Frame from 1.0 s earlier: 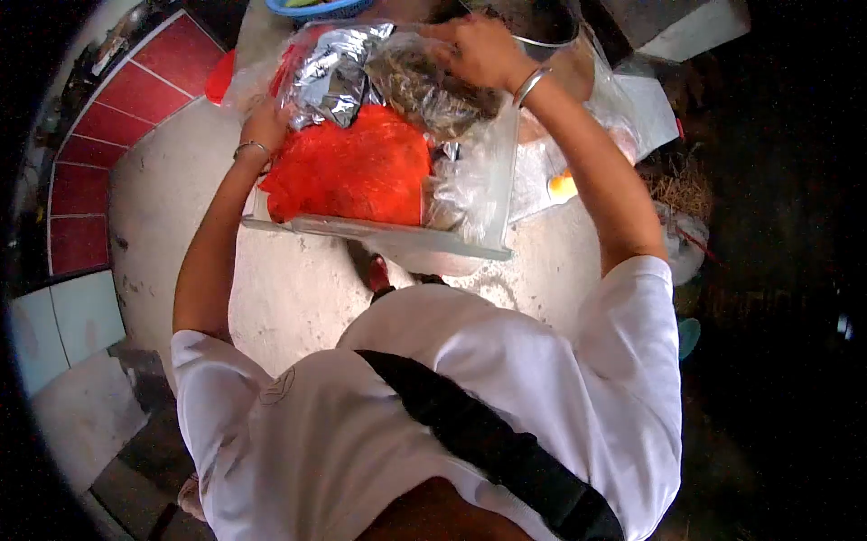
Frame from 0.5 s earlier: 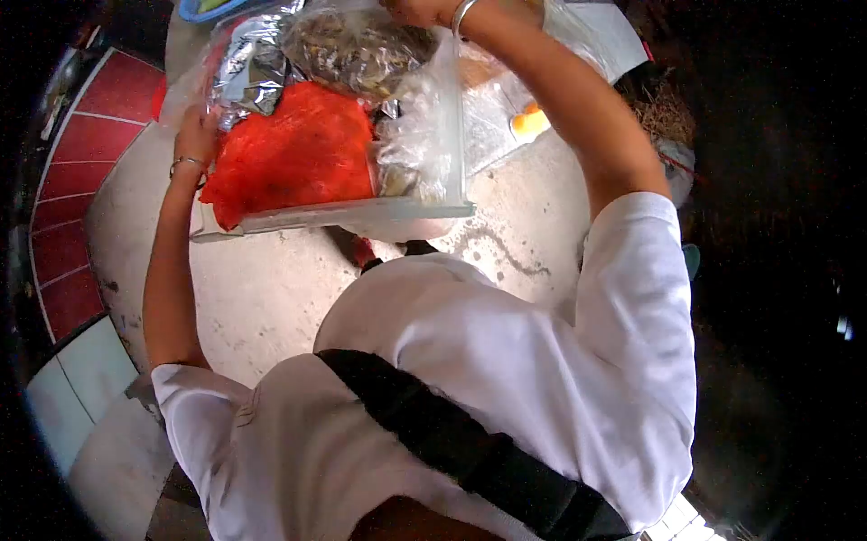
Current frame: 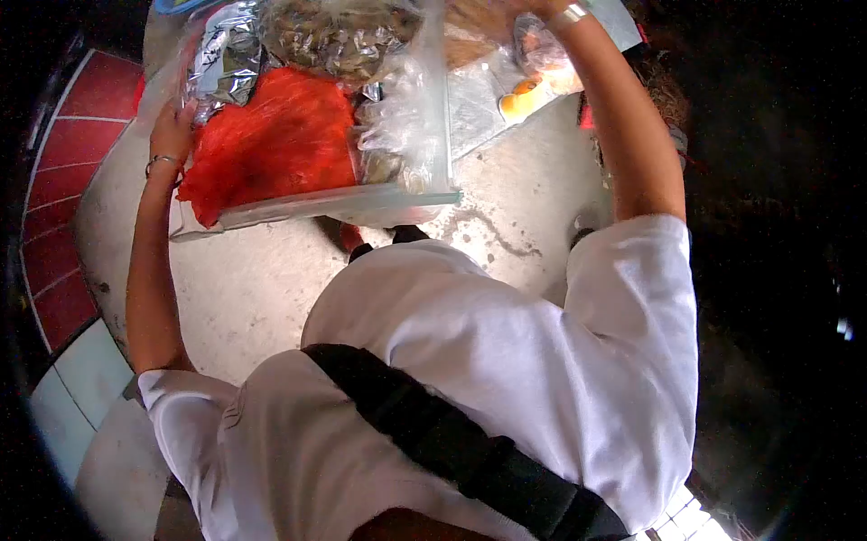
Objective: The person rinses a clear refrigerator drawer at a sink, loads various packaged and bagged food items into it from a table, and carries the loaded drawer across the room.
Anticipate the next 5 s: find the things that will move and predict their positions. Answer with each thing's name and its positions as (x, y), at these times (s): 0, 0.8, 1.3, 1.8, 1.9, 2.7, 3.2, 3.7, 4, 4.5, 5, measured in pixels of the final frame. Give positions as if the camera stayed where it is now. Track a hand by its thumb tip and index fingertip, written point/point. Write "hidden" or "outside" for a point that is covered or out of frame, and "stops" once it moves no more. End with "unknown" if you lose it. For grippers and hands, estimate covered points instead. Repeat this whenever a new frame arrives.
clear plastic refrigerator drawer: (314, 108) (303, 99) (295, 106) (283, 120) (286, 119) (286, 125) (286, 128) (253, 147) (263, 130) (201, 130) (269, 234)
clear packet of two round yellow food items: (520, 99) (516, 87) (510, 78) (494, 82) (498, 83) (348, 122) (342, 144) (382, 135) (382, 135) (372, 142) (426, 172)
left hand: (191, 100)/(182, 102) (186, 103)/(176, 108) (178, 110)/(173, 112) (170, 119)/(167, 125) (173, 119)/(169, 123) unknown
right hand: outside (495, 91)/(537, 76) (489, 78)/(532, 66) (492, 75)/(518, 69) (497, 78)/(517, 69) (341, 118)/(335, 91) (338, 154)/(314, 130) (394, 164)/(399, 141) (375, 161)/(379, 142) (356, 116)/(371, 135) (445, 196)/(479, 207)

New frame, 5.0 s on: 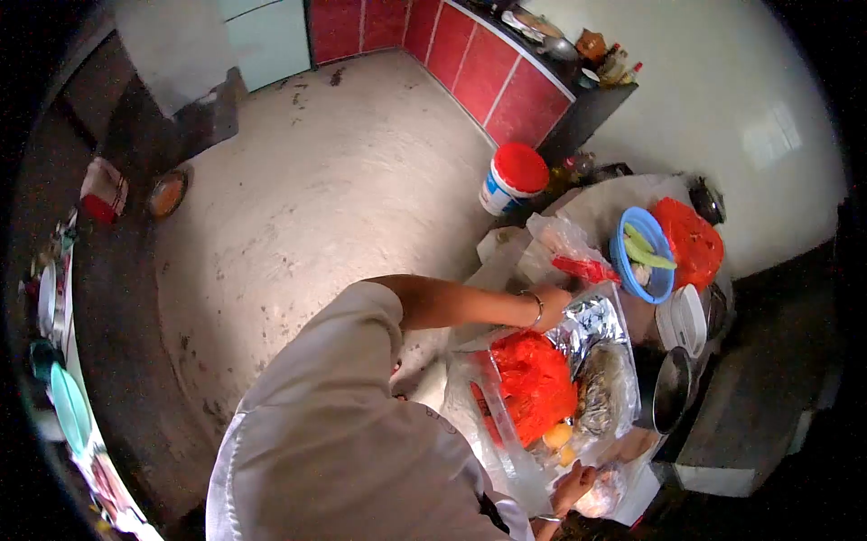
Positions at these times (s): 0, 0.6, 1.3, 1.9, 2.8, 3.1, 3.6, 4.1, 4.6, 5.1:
clear plastic refrigerator drawer: (553, 385) (413, 351) (153, 160) (163, 83) (185, 36) (176, 42) (166, 53) (147, 62) (153, 62) (162, 32)
clear packet of two round yellow food items: (562, 444) (498, 403) (198, 153) (193, 84) (202, 38) (194, 43) (186, 52) (166, 59) (172, 59) (183, 30)
left hand: (560, 314)/(559, 309) (360, 277)/(352, 273) (130, 170)/(128, 173) (133, 118)/(131, 123) (163, 58)/(162, 61) (153, 58)/(152, 62) (143, 70)/(141, 73) (124, 80)/(121, 84) (130, 83)/(127, 87) (137, 39)/(135, 43)
right hand: (580, 460)/(579, 475) (530, 420)/(537, 434) (201, 128)/(204, 127) (190, 53)/(195, 50) (202, 19)/(204, 18) (196, 27)/(198, 26) (189, 37)/(190, 37) (167, 44)/(171, 44) (172, 42)/(176, 43) (192, 21)/(195, 19)

